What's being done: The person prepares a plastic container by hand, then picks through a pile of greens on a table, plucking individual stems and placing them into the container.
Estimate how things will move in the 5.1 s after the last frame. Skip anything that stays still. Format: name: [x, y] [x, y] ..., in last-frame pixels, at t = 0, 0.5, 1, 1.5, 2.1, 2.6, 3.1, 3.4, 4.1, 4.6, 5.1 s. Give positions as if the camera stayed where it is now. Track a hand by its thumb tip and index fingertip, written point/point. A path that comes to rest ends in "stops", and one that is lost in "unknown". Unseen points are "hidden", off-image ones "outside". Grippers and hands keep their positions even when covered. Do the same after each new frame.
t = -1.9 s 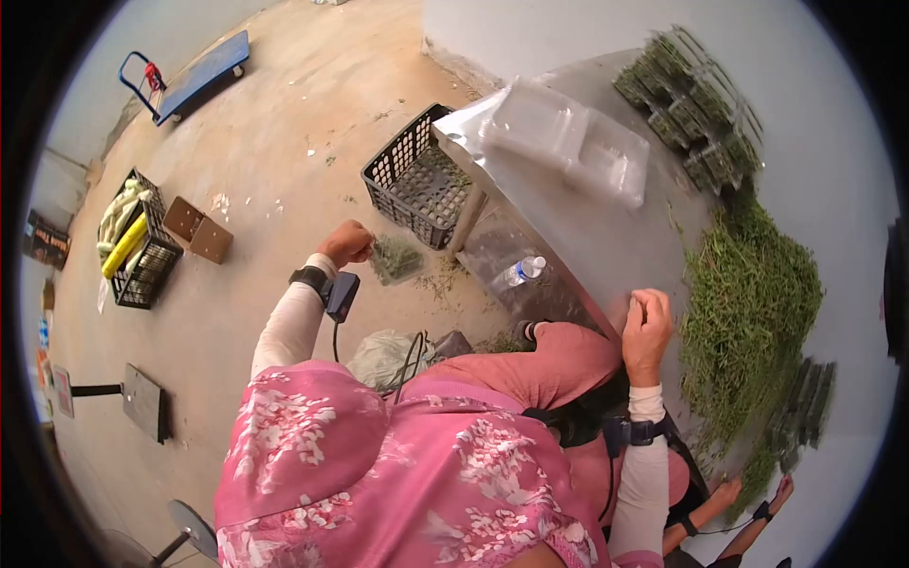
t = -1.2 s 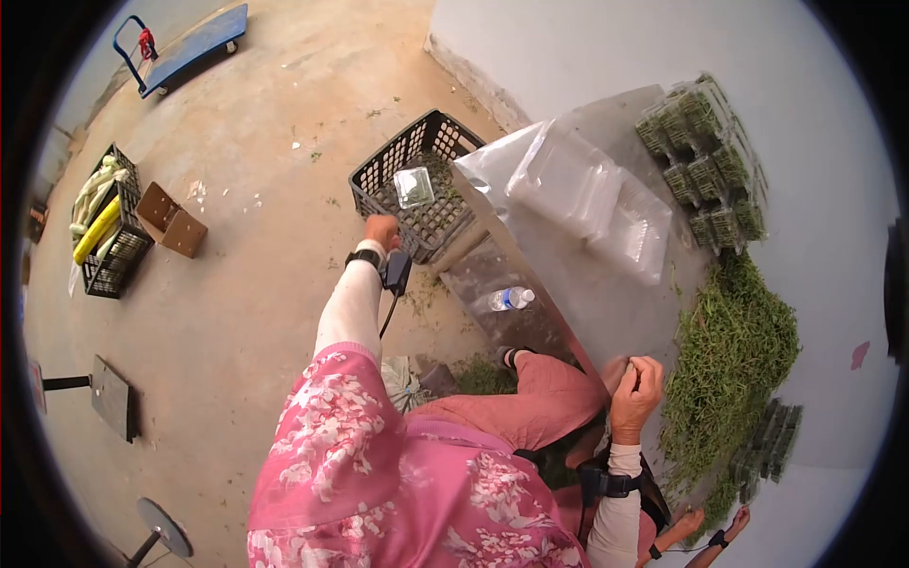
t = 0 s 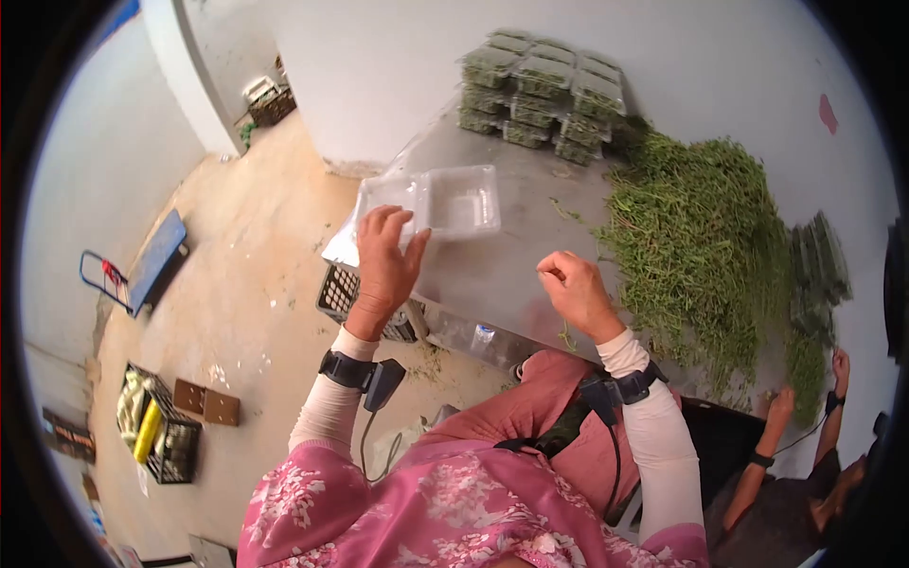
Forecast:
stack of empty clear clamshells: [429, 203] [448, 223] [463, 227] [466, 227] [468, 228] [469, 227] [477, 228] [478, 227] [483, 232] [481, 229] [467, 205]
single clear clamshell container: hidden hidden hidden hidden hidden hidden hidden hidden hidden [536, 236] [543, 184]
left hand: [421, 233]/[408, 214] [507, 265]/[505, 262] [513, 282]/[513, 278] [513, 287]/[513, 283] [509, 293]/[509, 282] [493, 291]/[500, 272] [499, 300]/[505, 275] [500, 303]/[510, 278] [514, 304]/[519, 279] [518, 310]/[525, 287] [498, 274]/[506, 252]
right hand: [547, 274]/[547, 270] [555, 266]/[554, 260] [526, 287]/[527, 286] [532, 294]/[526, 297] [526, 295]/[533, 294] [515, 292]/[518, 282] [509, 288]/[514, 280] [515, 289]/[515, 274] [523, 290]/[525, 282] [540, 281]/[544, 264] [574, 255]/[577, 251]

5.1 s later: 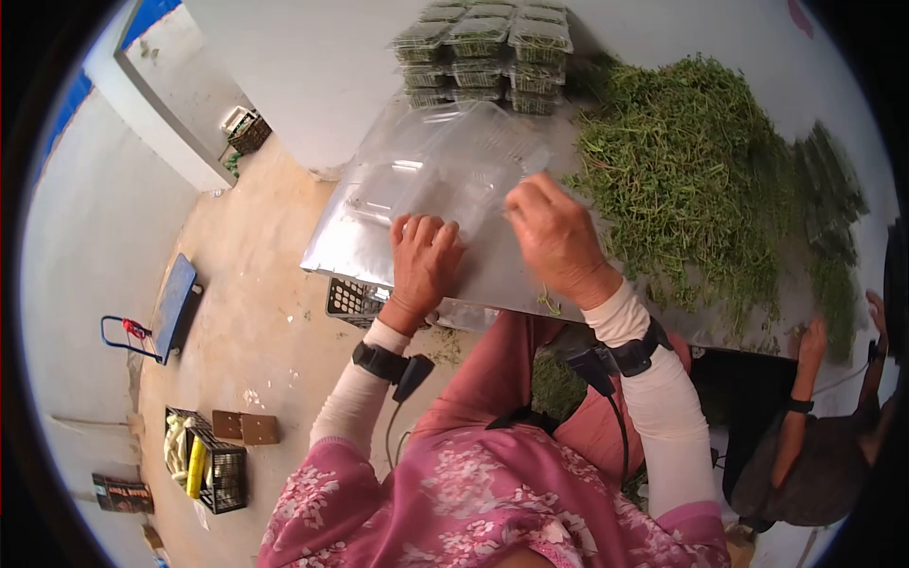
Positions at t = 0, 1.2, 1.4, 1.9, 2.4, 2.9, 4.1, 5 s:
stack of empty clear clamshells: [419, 185] [393, 170] stops
single clear clamshell container: [462, 145] [503, 222] [506, 230] [485, 222] [483, 220] [482, 218] [477, 211] [469, 209]
dry brown stem: hidden hidden hidden hidden hidden hidden [650, 202] [625, 312]
left hand: [457, 248]/[456, 224] [496, 233]/[493, 235] [486, 240]/[484, 234] [466, 236]/[455, 220] [464, 238]/[448, 217] stops
right hand: [518, 212]/[518, 206] [562, 251]/[551, 241] [560, 271]/[544, 249] [653, 207]/[656, 196] [613, 171]/[617, 154] [622, 214]/[620, 215] [653, 149]/[642, 140] [611, 264]/[606, 254]

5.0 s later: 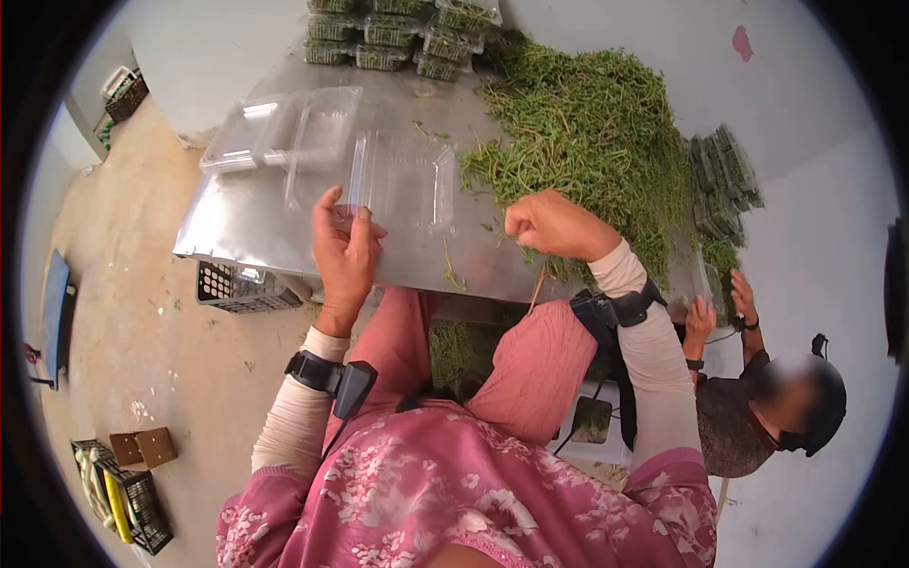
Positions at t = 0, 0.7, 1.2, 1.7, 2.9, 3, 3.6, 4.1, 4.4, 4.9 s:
single clear clamshell container: [375, 179] [376, 180] [374, 179] [369, 174] [381, 173] [382, 173] [393, 181] stops
thin green stem: hidden [536, 243] [449, 175] [407, 216] stops
right hand: [523, 241]/[516, 230] [550, 258]/[550, 256] [469, 179]/[463, 183] [457, 269]/[471, 268] [498, 174]/[490, 163] [507, 179]/[499, 170] [594, 188]/[595, 177] [557, 243]/[547, 230] [552, 217]/[557, 215] [524, 217]/[529, 213]

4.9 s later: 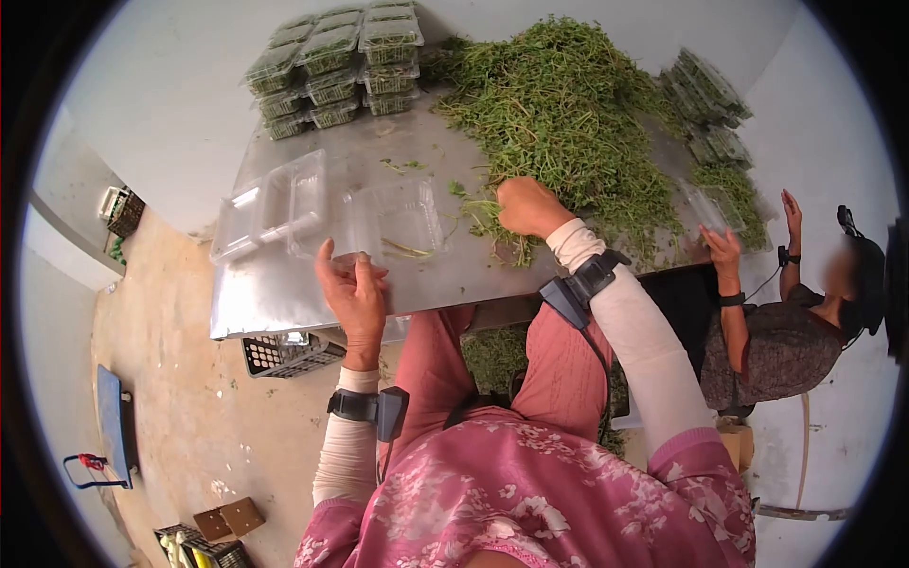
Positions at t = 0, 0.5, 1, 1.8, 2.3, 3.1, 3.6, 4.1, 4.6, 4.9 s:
single clear clamshell container: [372, 220] [373, 224] [369, 227] [370, 221] [371, 223] [393, 219] stops
leafy green sprig: [486, 207] [481, 156] [397, 236] [397, 236] [397, 236] hidden hidden hidden hidden hidden
long brownish stem: hidden hidden hidden [529, 205] [492, 174] [439, 257] [418, 288] [400, 276] [428, 200] [414, 194]
left hand: [363, 257]/[334, 240] [364, 257]/[335, 241] [363, 257]/[333, 241] [364, 258]/[335, 241] [361, 256]/[333, 243] [376, 275]/[367, 241] [410, 302]/[410, 292] [401, 286]/[397, 296] [410, 229]/[405, 239] [391, 193]/[388, 192]
right hand: [506, 212]/[511, 207] [484, 169]/[492, 175] [467, 201]/[479, 208] [528, 217]/[544, 230] [514, 201]/[523, 211] [430, 241]/[428, 247] [429, 289]/[430, 287] [422, 287]/[428, 287] [433, 197]/[433, 213] [421, 197]/[423, 205]

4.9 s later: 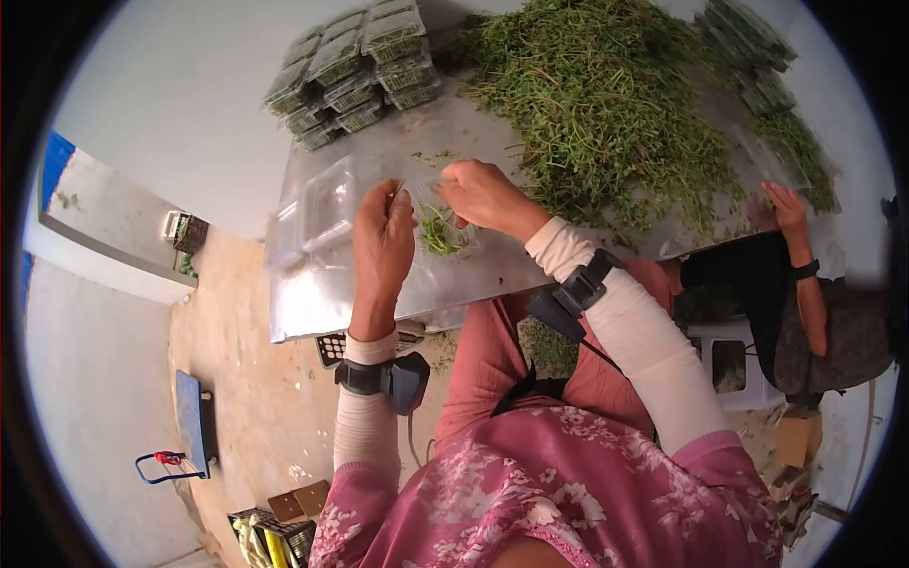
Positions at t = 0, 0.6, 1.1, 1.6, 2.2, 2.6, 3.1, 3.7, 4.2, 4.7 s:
leafy green sprig: hidden hidden [498, 186] [489, 196] [446, 219] hidden hidden hidden hidden hidden
leafy green sprig: hidden hidden hidden hidden hidden hidden hidden [542, 160] [561, 129] [474, 185]
left hand: [402, 195]/[404, 193] [466, 237]/[452, 231] [475, 253]/[457, 225] [446, 265]/[417, 234] [450, 266]/[426, 244] stops
right hand: [441, 192]/[448, 198] [503, 144]/[504, 146] [518, 192]/[516, 189] [475, 162]/[477, 167] [500, 199]/[500, 195] [490, 145]/[498, 153] [498, 174]/[498, 172] [545, 163]/[532, 144] [556, 135]/[553, 128] [480, 164]/[474, 157]

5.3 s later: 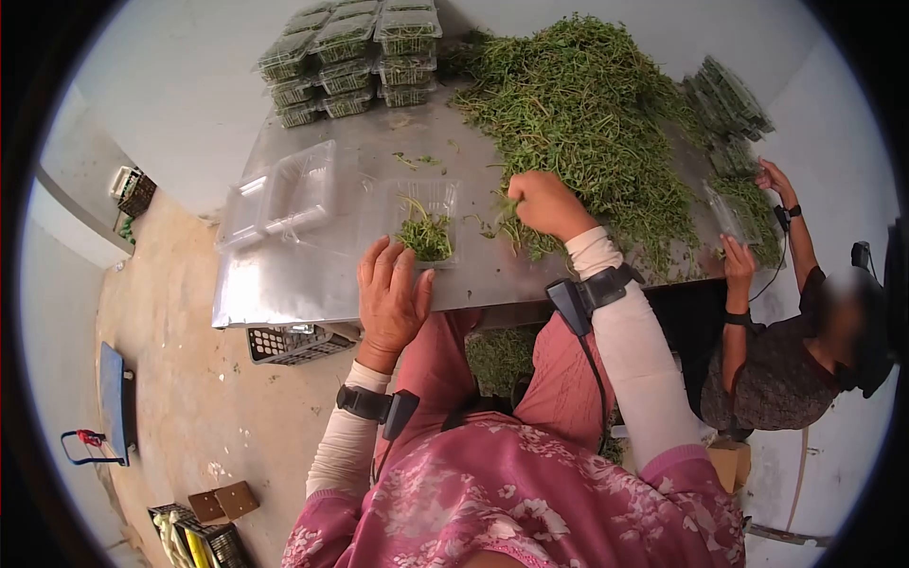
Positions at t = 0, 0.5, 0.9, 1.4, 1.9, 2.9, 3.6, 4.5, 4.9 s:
single clear clamshell container: [398, 224] [395, 222] [395, 218] [416, 216] [441, 214] [483, 222] [508, 206] stops
small bunch of green stems: [508, 207] [490, 167] [425, 220] [435, 216] [427, 228] [443, 229] [443, 229] hidden hidden
leafy green stem: hidden hidden hidden hidden hidden hidden hidden [588, 131] [516, 142]
right hand: [521, 202]/[513, 195] [487, 170]/[488, 165] [446, 219]/[432, 210] [454, 197]/[439, 193] [443, 228]/[439, 233] [581, 184]/[581, 159] [579, 175]/[593, 176] [583, 122]/[593, 143] [546, 130]/[543, 141]

